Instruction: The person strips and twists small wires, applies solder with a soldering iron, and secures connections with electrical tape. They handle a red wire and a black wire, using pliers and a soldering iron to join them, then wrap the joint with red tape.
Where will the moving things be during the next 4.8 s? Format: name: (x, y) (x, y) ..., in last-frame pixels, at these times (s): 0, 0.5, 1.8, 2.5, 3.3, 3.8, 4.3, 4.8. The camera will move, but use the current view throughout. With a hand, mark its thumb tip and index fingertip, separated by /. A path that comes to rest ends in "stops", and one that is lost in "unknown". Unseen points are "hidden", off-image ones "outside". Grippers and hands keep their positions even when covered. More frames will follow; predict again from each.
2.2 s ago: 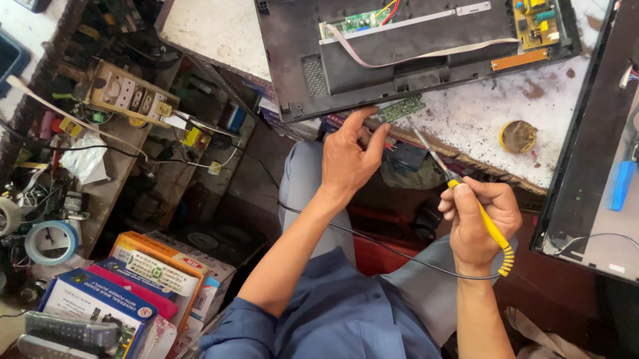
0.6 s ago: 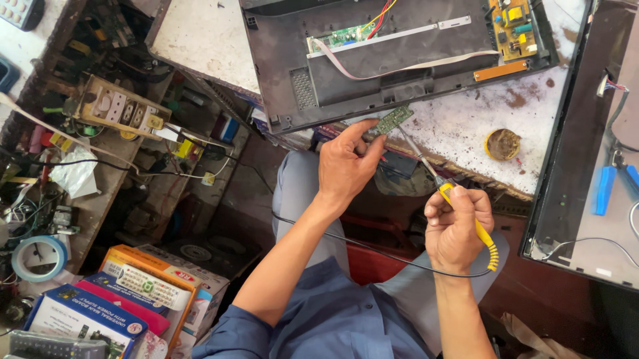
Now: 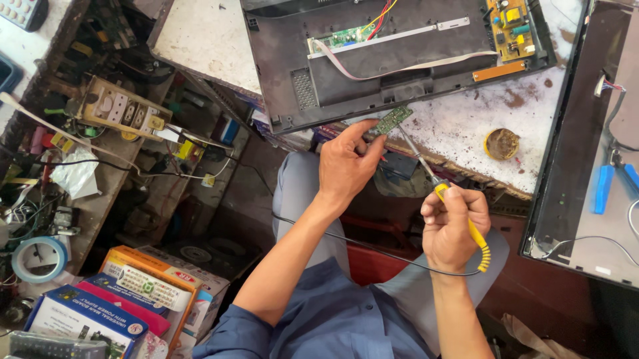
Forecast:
yellow soldering iron: (448, 197) (449, 197) (494, 249) (496, 255) (484, 251) stops
small green circuit board: (391, 121) (392, 123) (417, 131) stops
left hand: (383, 138)/(376, 120) (382, 139)/(376, 121) (436, 146)/(439, 148) (445, 151)/(438, 152) stops
right hand: (454, 192)/(453, 194) (457, 191)/(457, 198) (496, 252)/(508, 250) (497, 256)/(508, 255) (479, 249)/(491, 249) stops

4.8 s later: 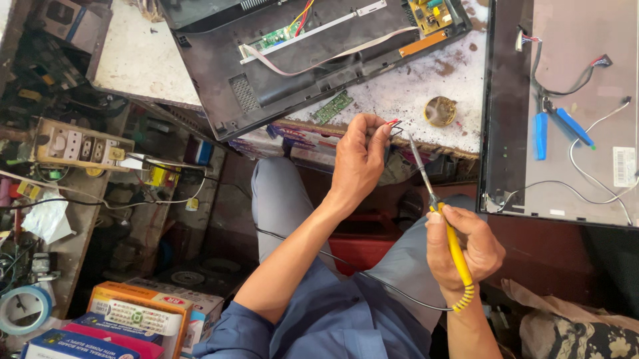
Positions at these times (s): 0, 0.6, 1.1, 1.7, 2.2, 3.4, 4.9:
yellow soldering iron: (441, 211) (441, 205) (440, 206) (438, 206) (342, 175) (149, 59) hidden
red and black connector wires: (394, 126) (396, 129) (394, 129) (391, 130) (266, 151) hidden hidden
left hand: (388, 127)/(383, 126) (389, 129)/(384, 130) (387, 129)/(383, 129) (383, 131)/(382, 132) (260, 161)/(264, 162) (423, 82)/(431, 78) (339, 218)/(338, 211)
right hand: (437, 212)/(446, 210) (436, 207)/(446, 203) (435, 208)/(445, 204) (435, 209)/(444, 205) (318, 181)/(328, 171) (403, 192)/(396, 188) (347, 222)/(344, 207)

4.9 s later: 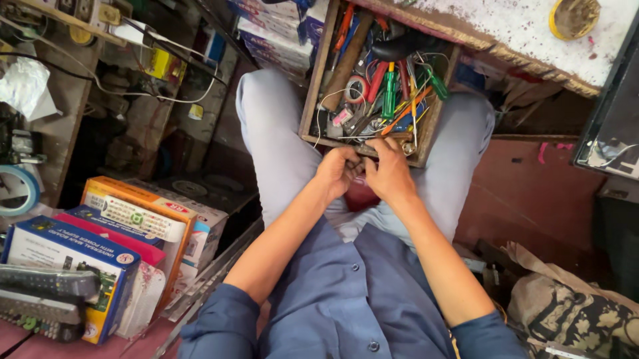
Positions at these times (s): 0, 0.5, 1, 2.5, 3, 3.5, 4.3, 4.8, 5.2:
blue-handled wire cutters: hidden hidden hidden outside outside (621, 155) (406, 64) (388, 79) (401, 83)
wooden tool drawer: (381, 85) (381, 82) (384, 91) (387, 84) (379, 82) (377, 78) (365, 90) (360, 96) (360, 96)
black glue gun: (401, 45) (401, 45) (401, 45) (401, 45) (401, 45) (401, 45) (391, 55) (373, 74) (382, 57)
left hand: (355, 157)/(355, 150) (362, 165)/(359, 154) (359, 168)/(360, 163) (367, 160)/(372, 155) (375, 167)/(378, 169) (366, 174)/(356, 153) (365, 168)/(366, 159) (341, 168)/(332, 167) (304, 134)/(298, 125)
right hand: (368, 160)/(370, 143) (443, 104)/(445, 95) (458, 97)/(456, 93) outside unknown

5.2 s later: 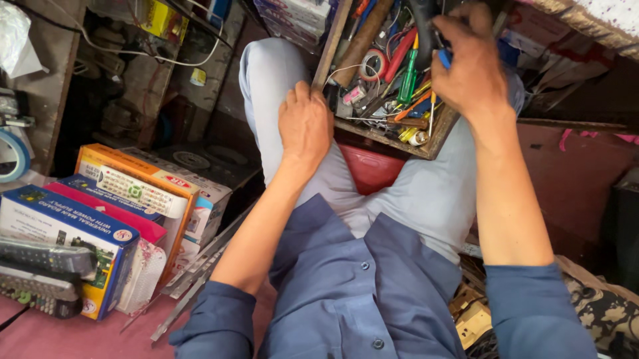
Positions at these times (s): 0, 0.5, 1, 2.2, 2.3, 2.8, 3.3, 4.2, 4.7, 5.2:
blue-handled wire cutters: (442, 56) (471, 89) (475, 98) (382, 93) (410, 83) (478, 62) (494, 56) (508, 49) (498, 92) (504, 115)
black glue gun: (424, 22) (437, 24) stops
long white wire: (337, 71) (316, 90) (300, 85) (226, 66) (258, 50) (324, 47) (407, 25) (399, 27) (411, 22) (411, 22)
left hand: (321, 107)/(316, 96) (275, 93)/(280, 86) (229, 97)/(243, 71) (90, 90)/(97, 51) (120, 72)/(136, 47) (239, 41)/(244, 39) (309, 47)/(311, 42) (330, 54)/(340, 36) (344, 105)/(348, 100) (359, 103)/(362, 106)
right hand: (442, 57)/(439, 25) (460, 84)/(464, 68) (460, 92)/(467, 75) (377, 94)/(385, 78) (396, 75)/(406, 69) (460, 56)/(466, 51) (495, 32)/(493, 28) (492, 41)/(501, 32) (474, 83)/(475, 75) (485, 100)/(486, 99)

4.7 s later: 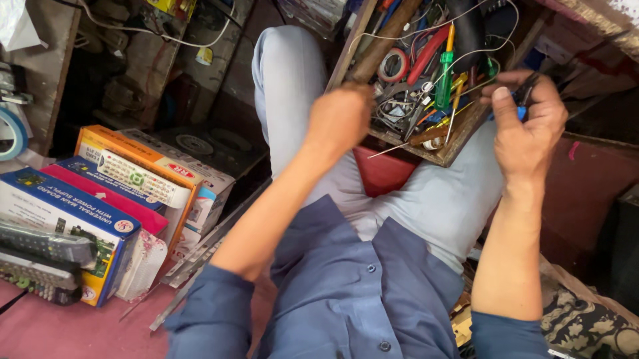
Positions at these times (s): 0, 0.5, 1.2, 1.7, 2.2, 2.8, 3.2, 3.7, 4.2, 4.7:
blue-handled wire cutters: (522, 102) (526, 126) (530, 134) (528, 138) (516, 139) (402, 143) (407, 124) (458, 42) (461, 123) (482, 136)
wooden tool drawer: (424, 75) (424, 75) (424, 75) (424, 75) (424, 75) (425, 68) (426, 47) outside (447, 11) (447, 11)
short white cable piece: hidden hidden hidden hidden hidden (347, 90) (346, 84) (377, 71) (416, 82) (448, 110)
left hand: (358, 105)/(363, 100) (373, 103)/(375, 106) (373, 103)/(375, 98) (375, 107)/(372, 95) (374, 106)/(386, 80) (338, 69)/(343, 47) (329, 64)/(330, 41) (343, 54)/(344, 31) (375, 72)/(379, 43) (440, 105)/(440, 100)
right hand: (498, 91)/(500, 83) (507, 109)/(508, 108) (507, 119)/(508, 117) (504, 123)/(505, 121) (493, 124)/(494, 121) (400, 153)/(404, 135) (409, 132)/(406, 111) (438, 42)/(442, 22) (447, 96)/(438, 100) (466, 112)/(457, 102)

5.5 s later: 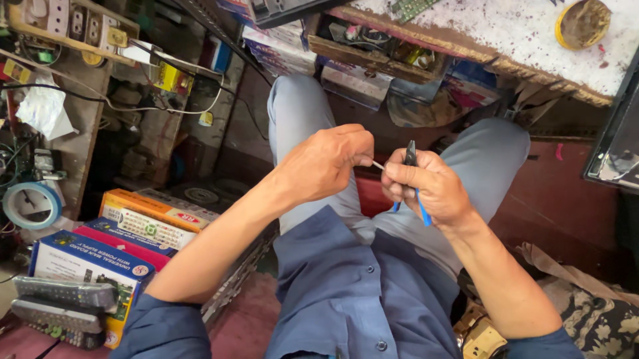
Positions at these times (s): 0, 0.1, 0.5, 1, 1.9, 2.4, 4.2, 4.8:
blue-handled wire cutters: (410, 179) (411, 183) (413, 190) (476, 206) (436, 181) (439, 168) (491, 214) (608, 173)
wooden tool drawer: (379, 48) (379, 48) (379, 48) (379, 48) (379, 48) (379, 48) (381, 50) (414, 50)
short white cable piece: (377, 165) (378, 169) (373, 172) (423, 152) (390, 127) (382, 122) hidden hidden
left hand: (349, 157)/(361, 154) (347, 161)/(361, 158) (339, 160)/(347, 160) (324, 102)/(339, 85) (400, 140)/(405, 142) (390, 132)/(396, 135) (384, 44)/(380, 30) (467, 103)/(462, 103)
right hand: (394, 168)/(393, 180) (396, 172)/(397, 185) (397, 178)/(404, 196) (462, 188)/(452, 196) (424, 159)/(410, 164) (413, 157)/(413, 153) (483, 182)/(479, 184) (612, 124)/(607, 128)

